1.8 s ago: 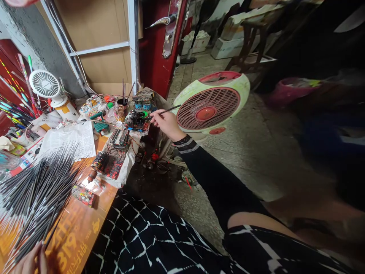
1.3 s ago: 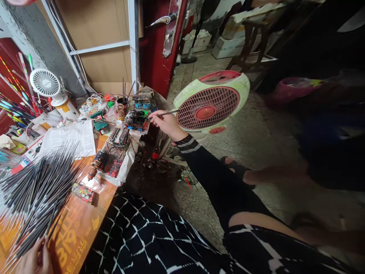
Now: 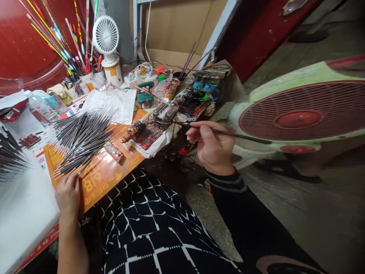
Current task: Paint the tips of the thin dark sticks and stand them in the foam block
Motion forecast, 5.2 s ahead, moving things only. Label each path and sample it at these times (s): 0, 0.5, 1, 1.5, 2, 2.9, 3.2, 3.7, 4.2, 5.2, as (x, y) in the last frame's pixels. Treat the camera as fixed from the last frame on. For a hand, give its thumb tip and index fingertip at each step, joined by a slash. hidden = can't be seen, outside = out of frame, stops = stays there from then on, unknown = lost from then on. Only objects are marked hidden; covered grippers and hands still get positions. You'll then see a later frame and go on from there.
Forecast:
thin dark paintbrush: (222, 132) (167, 161) (147, 172) (143, 180) (124, 189) (104, 200) (104, 200) (105, 199) (129, 181) (124, 178)
thin dark stick: (87, 164) (91, 171) (90, 171) (91, 171) (95, 170) (92, 175) (93, 175) (94, 174) (94, 171) (94, 170)
left hand: (78, 176)/(78, 175) (80, 183)/(81, 180) (77, 185)/(80, 180) (77, 184)/(80, 179) (82, 183)/(85, 179) (83, 186)/(85, 182) (83, 186)/(85, 182) (83, 186)/(85, 181) stops
right hand: (201, 126)/(191, 126) (155, 156)/(149, 152) (141, 170)/(135, 167) (137, 176)/(128, 172) (124, 190)/(114, 186) (107, 202)/(95, 199) (106, 202)/(94, 198) (106, 201)/(94, 199) (127, 181)/(119, 175) (123, 179)/(114, 173)

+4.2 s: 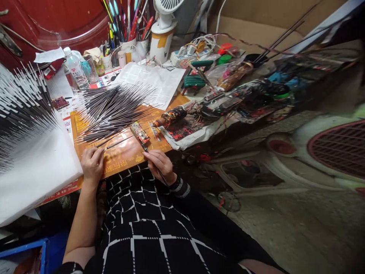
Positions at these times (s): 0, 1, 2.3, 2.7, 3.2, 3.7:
thin dark paintbrush: (153, 161) (148, 157) (148, 157) (149, 157) (153, 163) (153, 170)
thin dark stick: (117, 143) (117, 142) (117, 142) (118, 141) (115, 143) (22, 130)
left hand: (103, 152)/(105, 148) (103, 152)/(105, 148) (103, 151)/(104, 148) (103, 151)/(104, 148) (101, 152)/(104, 149) outside

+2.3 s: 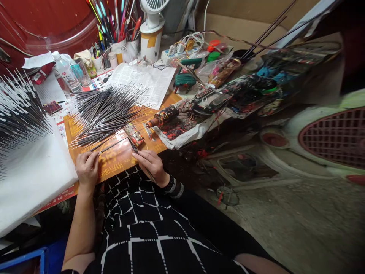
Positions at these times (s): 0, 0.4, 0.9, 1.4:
thin dark paintbrush: (142, 159) (143, 159) (147, 165) (148, 172)
thin dark stick: (112, 145) (112, 145) (109, 147) (11, 141)
left hand: (98, 156)/(99, 152) (98, 155)/(99, 152) (96, 156)/(98, 153) outside
right hand: (140, 161)/(133, 153) (140, 161)/(134, 152) (143, 162)/(138, 156) (142, 166)/(137, 162)

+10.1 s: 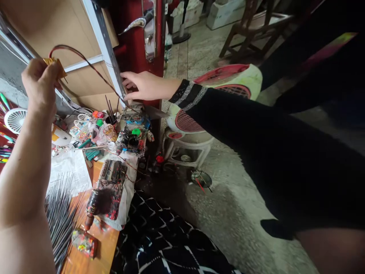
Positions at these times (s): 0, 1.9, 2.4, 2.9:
yellow connector with red and black wire: (56, 68) (249, 195) (238, 178) (161, 147)
left hand: (54, 70)/(58, 69) (173, 136)/(164, 134) (157, 133)/(153, 130) unknown
right hand: (124, 101)/(118, 80) (277, 204)/(263, 194) (262, 182)/(249, 170) (164, 147)/(162, 146)

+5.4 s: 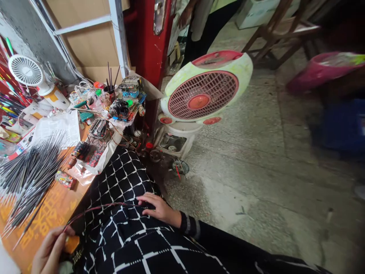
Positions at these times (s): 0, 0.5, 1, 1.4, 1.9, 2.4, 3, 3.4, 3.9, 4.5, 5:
yellow connector with red and black wire: (71, 243) (88, 228) (86, 219) (84, 212) stops
left hand: (71, 234)/(74, 230) (84, 218)/(86, 212) (108, 191)/(112, 190) (118, 196)/(124, 197) (119, 195)/(125, 199) (118, 196)/(125, 199) (117, 197)/(124, 198) (112, 196)/(119, 196) (110, 197)/(117, 196) (112, 111)/(111, 108) (124, 113)/(120, 109)
right hand: (144, 208)/(137, 199) (137, 195)/(133, 193) (137, 122)/(137, 118) (126, 115)/(129, 109) (126, 114)/(129, 109) (125, 114)/(129, 109) (124, 114)/(128, 110) (124, 115)/(128, 110) (123, 114)/(128, 109) (126, 115)/(130, 111) (127, 111)/(131, 109)

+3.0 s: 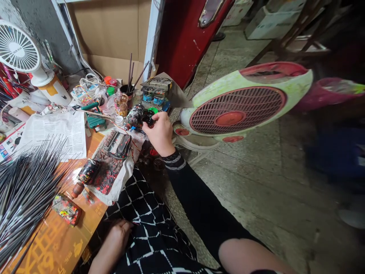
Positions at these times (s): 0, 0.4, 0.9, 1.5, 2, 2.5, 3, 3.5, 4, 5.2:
left hand: (129, 228)/(137, 229) (125, 230)/(133, 229) (129, 241)/(136, 238) (141, 124)/(137, 117) (147, 123)/(140, 116) (146, 122)/(142, 116) (147, 125)/(144, 117) (148, 125)/(144, 116) (147, 122)/(143, 114) outside
right hand: (145, 123)/(152, 119) (145, 124)/(152, 119) (144, 123)/(153, 118) (149, 125)/(152, 120) (152, 122)/(155, 119) unknown

